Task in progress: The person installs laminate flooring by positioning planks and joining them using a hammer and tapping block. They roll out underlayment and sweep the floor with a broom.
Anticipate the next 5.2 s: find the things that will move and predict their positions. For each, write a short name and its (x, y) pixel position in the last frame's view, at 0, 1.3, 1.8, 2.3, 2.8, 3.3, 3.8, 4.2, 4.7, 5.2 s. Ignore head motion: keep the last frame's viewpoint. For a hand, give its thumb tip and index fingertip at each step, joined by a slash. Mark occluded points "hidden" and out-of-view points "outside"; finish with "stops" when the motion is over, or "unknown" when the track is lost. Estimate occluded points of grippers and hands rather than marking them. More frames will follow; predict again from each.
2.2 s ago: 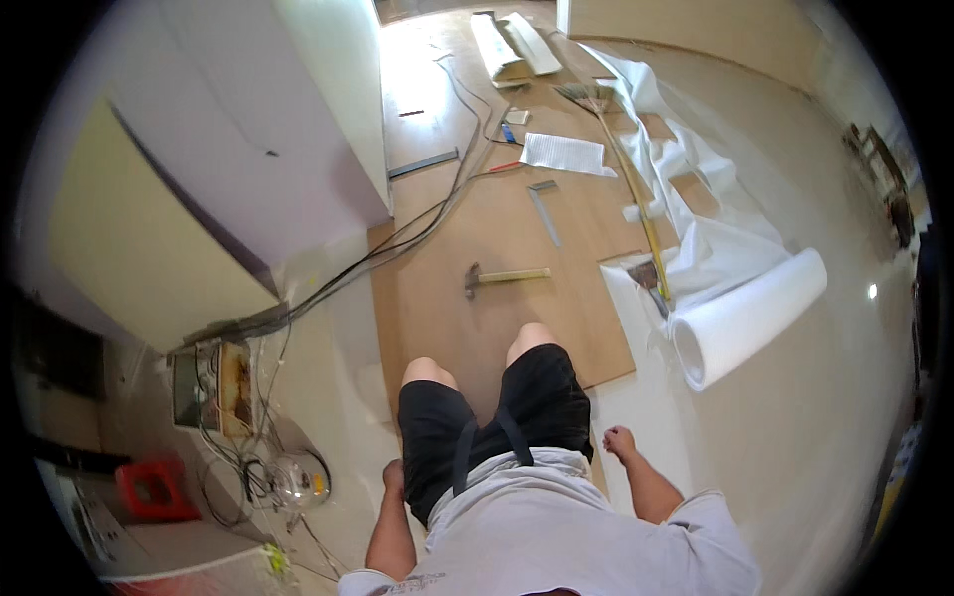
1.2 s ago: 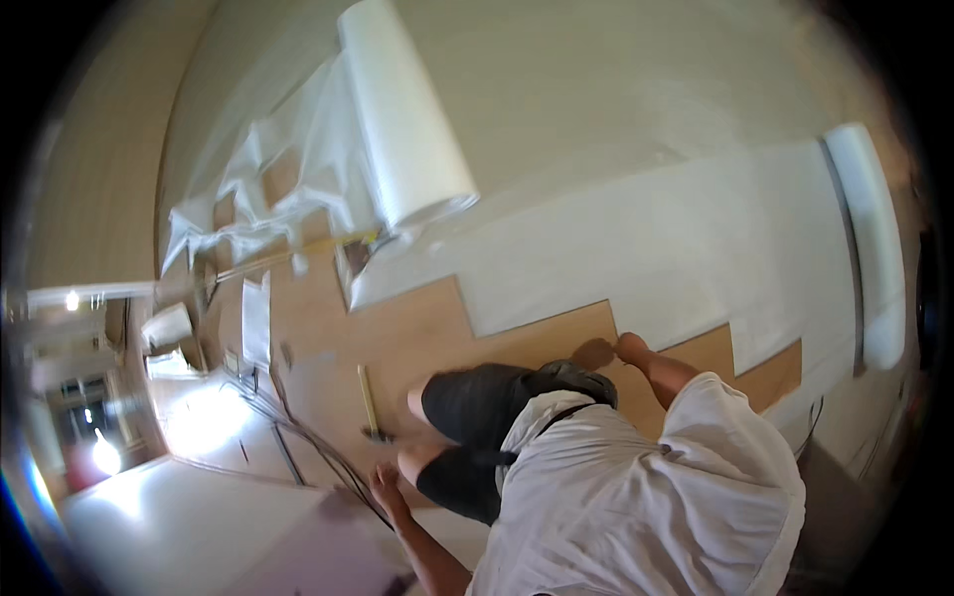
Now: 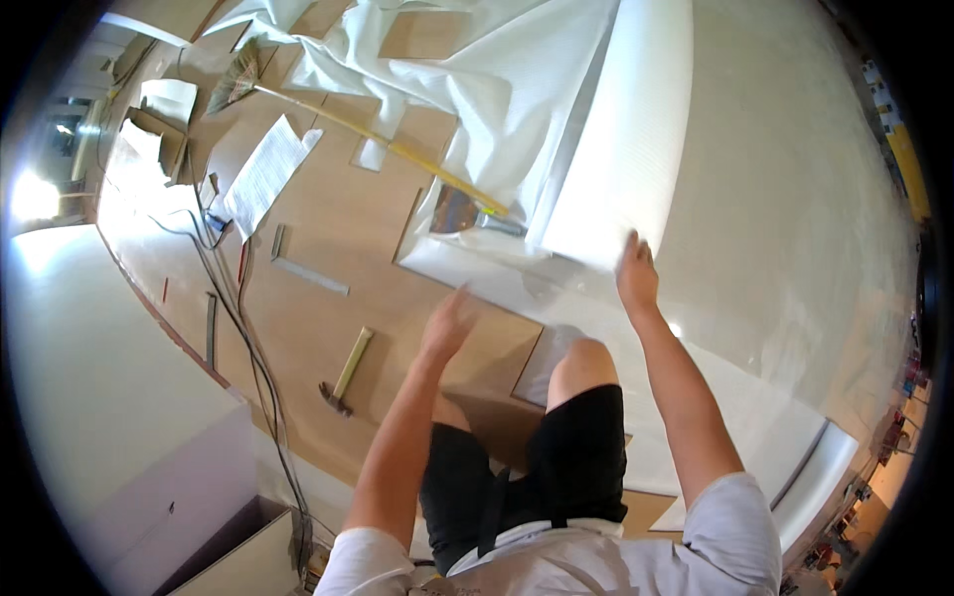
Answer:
white foam underlayment roll: (626, 134) (745, 211) (772, 199) (783, 194) (783, 194) (783, 194) (783, 194) (783, 194) (761, 252) (778, 299)
straw broom with bamboo handle: (358, 131) (358, 131) (366, 119) (312, 157) (269, 192) stops
wide metal scraper: (467, 215) (467, 215) (467, 215) (467, 215) (467, 218) (392, 192) (325, 204) stops
left hand: (477, 319)/(463, 287) (647, 311)/(648, 286) (485, 197)/(457, 208) (420, 270)/(408, 266) (369, 273)/(356, 271) (383, 274)/(360, 260) (452, 257)/(449, 239) (442, 259)/(444, 240) (417, 256)/(415, 242) (478, 282)/(488, 255)
right hand: (629, 261)/(636, 231) (727, 349)/(733, 344) (721, 365)/(718, 364) (572, 293)/(571, 285) (511, 252)/(513, 233) (430, 230)/(437, 212) (464, 162)/(466, 141) (626, 190)/(635, 167) (728, 282)/(766, 273) (806, 317)/(820, 329)

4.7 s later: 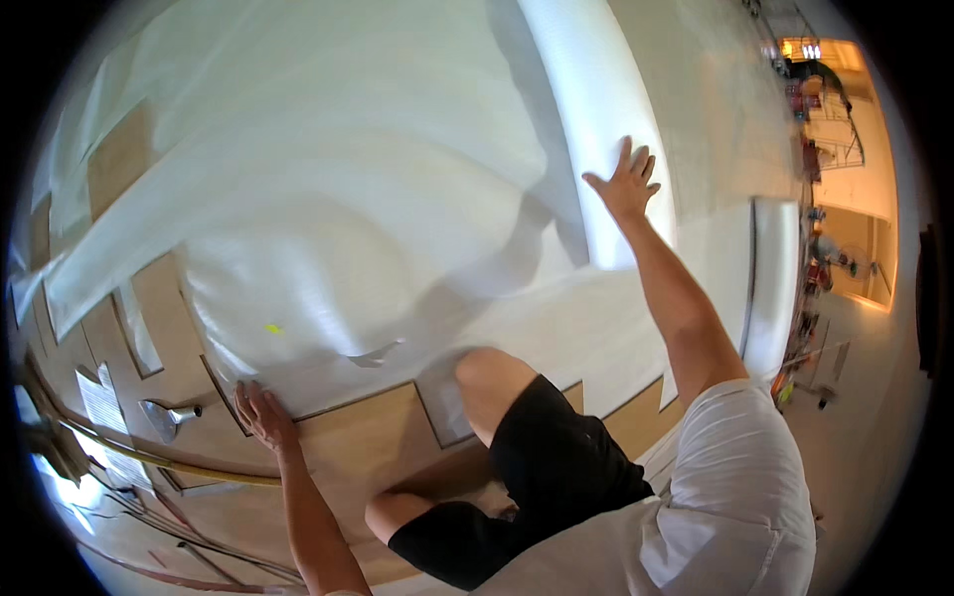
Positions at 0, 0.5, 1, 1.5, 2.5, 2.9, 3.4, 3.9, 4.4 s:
white foam underlayment roll: (604, 112) (643, 140) (656, 64) (649, 37) stops
short laminate offcut: (164, 305) (164, 305) (164, 305) (164, 305) (164, 305) (162, 316) (105, 359) (184, 491) (228, 524)
left hand: (271, 396)/(258, 385) (337, 377)/(323, 349) (375, 381)/(365, 354) (382, 410)/(360, 389) (230, 382)/(208, 371) (193, 271)/(149, 279) (149, 300)/(95, 313) (187, 488)/(171, 492) (207, 513)/(201, 521)
right hand: (587, 173)/(627, 139) (689, 148)/(710, 150) (681, 175)/(695, 172) (572, 232)/(575, 209) (433, 223)/(422, 185) (462, 229)/(453, 179) (477, 222)/(464, 173) (479, 229)/(470, 188) (439, 243)/(433, 202)

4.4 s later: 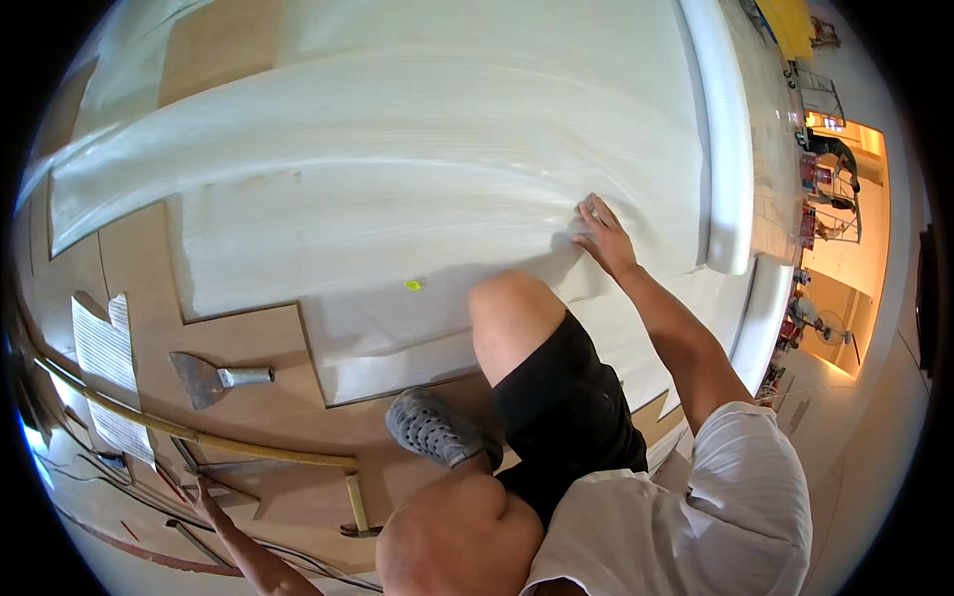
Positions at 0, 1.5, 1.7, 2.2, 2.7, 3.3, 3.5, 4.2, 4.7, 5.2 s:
short laminate offcut: (221, 492) (203, 501) stops
short laminate offcut: (137, 261) (145, 231) (137, 238) (128, 254) (127, 254) (124, 261) (87, 312) (210, 510) stops
left hand: (194, 474)/(180, 481) (183, 226)/(142, 205) (185, 210)/(158, 177) (177, 226)/(153, 196) (187, 191)/(170, 175) (163, 175)/(150, 183) (123, 212)/(111, 231) (227, 463)/(223, 463) (191, 445)/(175, 442) (155, 339)/(135, 328)
right hand: (576, 240)/(583, 203) (593, 225)/(601, 185) (593, 224)/(600, 182) (595, 229)/(603, 187) (593, 226)/(603, 183) (587, 228)/(600, 188) (588, 227)/(600, 185) (594, 208)/(594, 179) (577, 196)/(569, 169) (436, 47)/(423, 32)

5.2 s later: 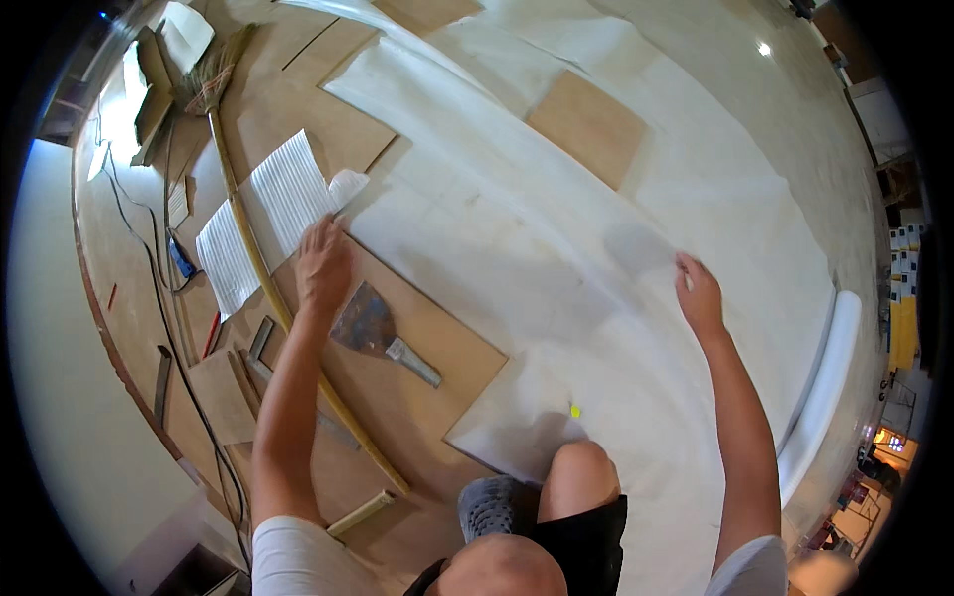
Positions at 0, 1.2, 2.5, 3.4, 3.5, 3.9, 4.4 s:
short laminate offcut: (587, 127) (590, 97) (243, 146) hidden hidden hidden hidden
short laminate offcut: (428, 13) (428, 13) (428, 13) (442, 1) (446, 8) (454, 7) outside
left hand: (333, 246)/(329, 221) (434, 175)/(427, 150) (463, 180)/(451, 159) (449, 185)/(440, 154) (447, 188)/(436, 157) (448, 188)/(436, 159) (448, 183)/(435, 151)
right hand: (676, 270)/(675, 253) (623, 134)/(633, 93) (317, 131)/(323, 134) (438, 1)/outside (447, 7)/outside (466, 1)/outside outside

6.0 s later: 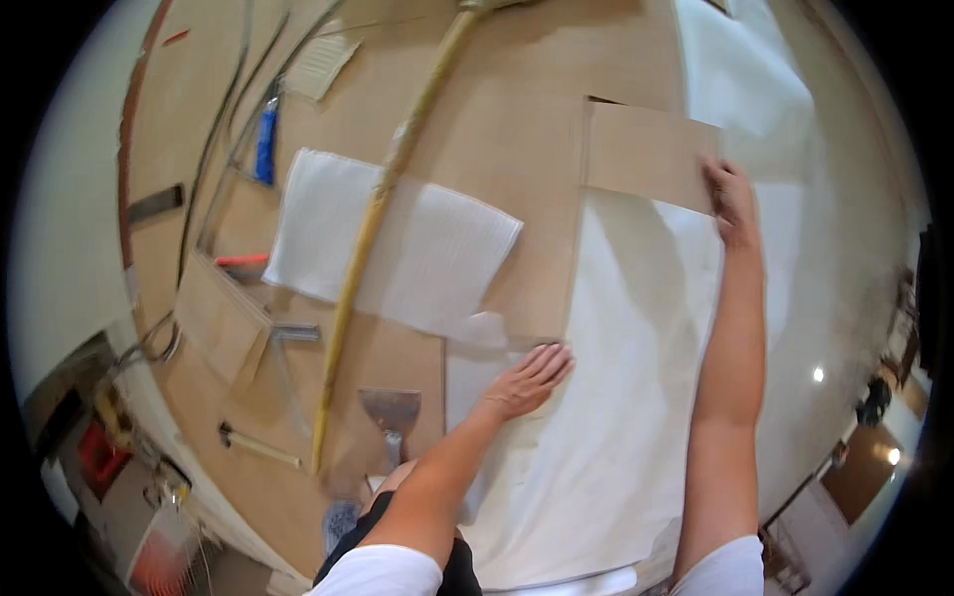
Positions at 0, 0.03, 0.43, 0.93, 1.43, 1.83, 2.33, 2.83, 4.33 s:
straw broom with bamboo handle: (380, 194) (380, 194) (380, 194) (380, 194) (395, 172) (460, 159) (754, 280) outside outside
short laminate offcut: (651, 155) (694, 164) (342, 274) (258, 300) stops
ribbed white foam scrap: (392, 246) (392, 246) (392, 246) (399, 240) (344, 230) stops
left hand: (555, 384)/(578, 360) (559, 384)/(581, 360) (570, 383)/(590, 357) (563, 383)/(582, 360) (559, 382)/(584, 364) (549, 377)/(568, 355) outside (349, 448)/(346, 428) outside
right hand: (713, 157)/(708, 159) (725, 161)/(717, 159) (396, 255)/(405, 245) (453, 262)/(462, 225) (344, 291)/(363, 285) (395, 256)/(409, 265) (777, 261)/(774, 247) outside outside

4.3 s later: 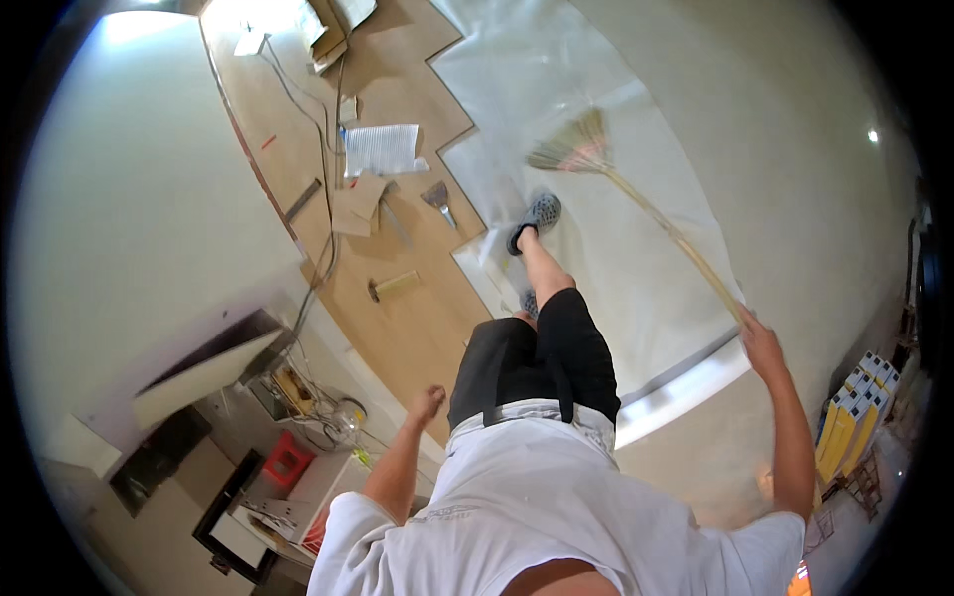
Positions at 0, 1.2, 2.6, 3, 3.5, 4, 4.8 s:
white foam underlayment roll: (683, 390) (683, 390) (683, 390) (683, 390) (683, 390) (683, 390) (697, 445)
straw broom with bamboo handle: (671, 235) (691, 366) (739, 428) (802, 406) (779, 462) (698, 478) (707, 510)
left hand: (441, 391)/(443, 389) (528, 489)/(531, 486) (510, 465)/(509, 457) (539, 480)/(537, 474) (596, 400)/(592, 390) (658, 315)/(648, 302) (754, 366)/(747, 354)
right hand: (743, 330)/(739, 303) (752, 411)/(750, 391) (739, 433)/(737, 417) (789, 409)/(785, 407) (737, 480)/(745, 469) (653, 487)/(653, 479) (670, 504)/(671, 499)

